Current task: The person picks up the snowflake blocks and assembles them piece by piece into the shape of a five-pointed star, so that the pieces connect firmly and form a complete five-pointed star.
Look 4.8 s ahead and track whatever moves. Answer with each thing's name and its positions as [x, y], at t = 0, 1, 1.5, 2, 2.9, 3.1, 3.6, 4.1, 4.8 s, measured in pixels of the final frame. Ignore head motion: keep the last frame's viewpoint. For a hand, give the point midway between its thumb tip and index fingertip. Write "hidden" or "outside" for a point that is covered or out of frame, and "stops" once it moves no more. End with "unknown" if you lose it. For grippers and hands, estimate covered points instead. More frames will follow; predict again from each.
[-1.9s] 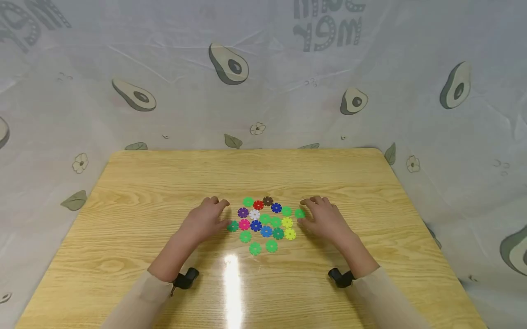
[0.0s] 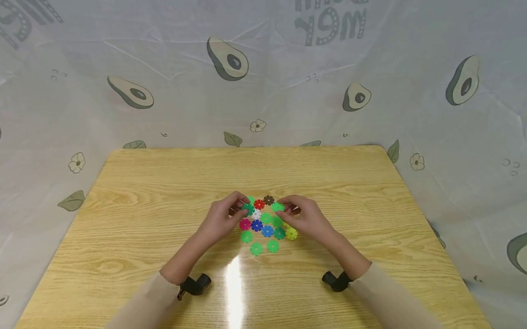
dark green snowflake block: [249, 209] [254, 211] [248, 198] [251, 197] [259, 199] [260, 200] [258, 199] [257, 198] [251, 194]
light green snowflake block: [278, 207] [262, 210] [258, 197] [258, 192] [266, 194] [267, 195] [266, 194] [261, 194] [257, 187]
yellow snowflake block: [291, 234] [291, 234] [291, 234] [292, 229] [273, 202] [272, 203] [269, 201] [269, 197] [263, 194]
left hand: [254, 209] [259, 211] [254, 199] [254, 198] [262, 200] [262, 202] [263, 200] [263, 201] [257, 195]
right hand: [282, 209] [266, 212] [290, 220] [295, 230] [276, 204] [275, 205] [273, 202] [282, 197] [294, 224]

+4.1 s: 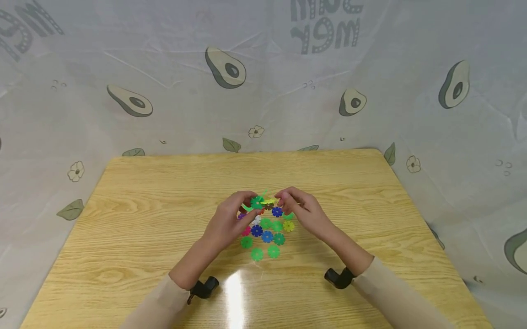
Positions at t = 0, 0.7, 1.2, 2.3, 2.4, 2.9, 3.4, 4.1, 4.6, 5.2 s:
dark green snowflake block: [257, 202] [251, 198] [234, 188] [235, 193] stops
light green snowflake block: [261, 198] [257, 192] [239, 183] stops
yellow snowflake block: [269, 201] [263, 198] [242, 187] stops
yellow snowflake block: [289, 226] [291, 227] [288, 222] [287, 212] [286, 213] [277, 217] [276, 214] [266, 200] stops
purple snowflake block: [241, 216] [241, 216] [241, 216] [252, 210] [258, 212] [265, 217] [266, 215] [255, 201] stops
light green snowflake block: [278, 226] [278, 226] [278, 226] [278, 226] [278, 226] [278, 226] [278, 226] [278, 226] [279, 228] [282, 208]
left hand: [263, 205] [257, 200] [240, 189] [260, 213] [264, 215] [272, 218] [273, 216] [260, 201] stops
right hand: [282, 201] [294, 228] [291, 224] [289, 216] [287, 216] [280, 220] [278, 217] [285, 226] [283, 227] [284, 209]

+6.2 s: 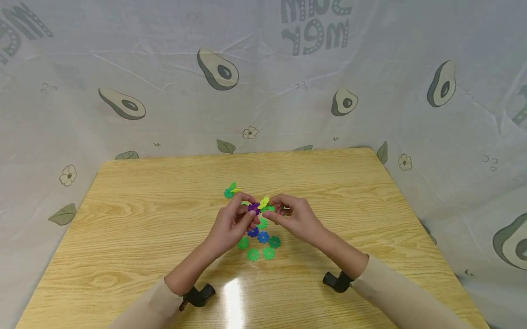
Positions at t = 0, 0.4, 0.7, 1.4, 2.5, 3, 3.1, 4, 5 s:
yellow snowflake block: [264, 202] [264, 202] [264, 204] [264, 201] [252, 185] stops
purple snowflake block: [254, 208] [254, 209] [253, 210] [254, 209] [247, 190] stops
light green snowflake block: [268, 210] [267, 210] [267, 211] [265, 206] [256, 189] stops
dark green snowflake block: [274, 241] [274, 241] [274, 241] [274, 241] [274, 241] [276, 241] [276, 239] [275, 220] [278, 216]
light green snowflake block: [245, 207] [245, 207] [245, 207] [245, 207] [245, 207] [245, 207] [245, 207] [244, 208] [266, 215]
left hand: [261, 208] [261, 208] [261, 209] [264, 209] [255, 192] [254, 193] [253, 193] [249, 207] [268, 215]
right hand: [271, 211] [270, 212] [269, 212] [269, 211] [279, 241] [279, 242] [280, 240] [278, 221] [279, 218]

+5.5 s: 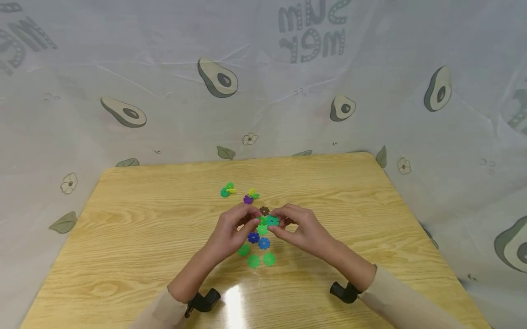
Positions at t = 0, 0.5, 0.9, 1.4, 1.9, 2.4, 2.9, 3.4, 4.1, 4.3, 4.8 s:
dark green snowflake block: [273, 221] [263, 205] [260, 201] [259, 198] [257, 198] [258, 201] [260, 204] stops
light green snowflake block: [263, 220] [254, 207] [251, 206] [254, 205] [253, 206] [253, 208] stops
light green snowflake block: [262, 229] [262, 229] [262, 229] [263, 231] [271, 210] [266, 209] stops
left hand: [265, 221] [256, 208] [253, 206] [257, 203] [256, 205] [256, 205] stops
right hand: [274, 224] [277, 215] [271, 228] [267, 232] [273, 210] [269, 211] [268, 212] [266, 214] stops

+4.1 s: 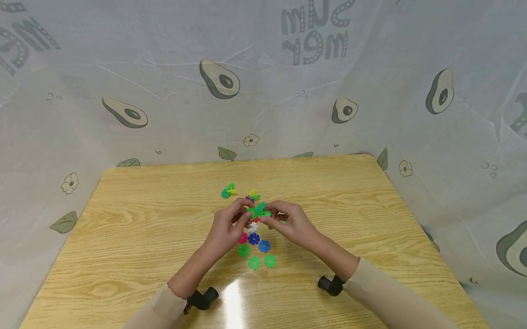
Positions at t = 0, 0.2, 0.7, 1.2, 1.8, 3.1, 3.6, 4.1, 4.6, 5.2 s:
dark green snowflake block: [261, 207] [261, 208] [258, 207] [260, 210] [260, 208] [230, 204] stops
light green snowflake block: [254, 213] [253, 214] [252, 213] [253, 215] [252, 213] [227, 210] [227, 211] [227, 211] hidden hidden
light green snowflake block: [266, 214] [266, 215] [264, 213] [265, 215] [262, 213] [235, 208] [235, 208] [235, 208] hidden hidden
light blue snowflake block: [264, 246] [264, 246] [264, 246] [264, 246] [264, 246] [264, 246] [267, 244] [273, 223] [271, 220] [267, 222]
pink snowflake block: [243, 239] [243, 239] [243, 239] [243, 239] [243, 239] [243, 239] [244, 236] [243, 234] [251, 217] [256, 220]
left hand: [258, 211] [258, 211] [256, 211] [258, 213] [259, 213] [232, 210] [248, 236] [246, 233] [259, 220] [263, 220]
right hand: [266, 217] [266, 218] [265, 216] [264, 219] [265, 216] [268, 246] [271, 245] [275, 224] [272, 222] [268, 225]

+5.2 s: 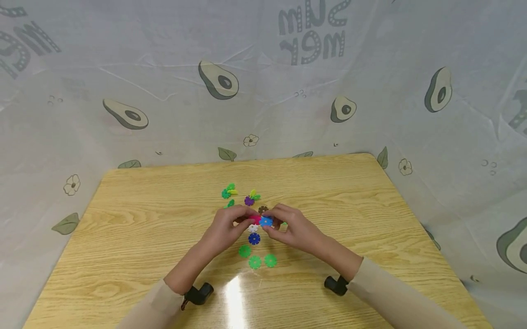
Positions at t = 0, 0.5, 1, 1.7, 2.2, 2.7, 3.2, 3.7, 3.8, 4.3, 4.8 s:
light blue snowflake block: [266, 221] [263, 224] [261, 214] [254, 203] [254, 199] [254, 199] [254, 198] [253, 199] [252, 199] [253, 197] [261, 201]
pink snowflake block: [255, 219] [254, 222] [250, 213] [244, 205] [244, 204] [244, 203] [244, 203] [244, 203] [243, 203] [246, 202] [253, 206]
light green snowflake block: [271, 260] [271, 260] [271, 260] [271, 260] [281, 273] [286, 278] [285, 274] [286, 271] [287, 269] [281, 223] [270, 208]
left hand: [262, 220] [261, 222] [257, 213] [249, 206] [250, 205] [249, 204] [249, 204] [249, 204] [249, 204] [251, 203] [258, 207]
right hand: [267, 224] [265, 227] [264, 215] [274, 262] [276, 263] [282, 270] [286, 275] [289, 273] [289, 272] [283, 226] [272, 212]

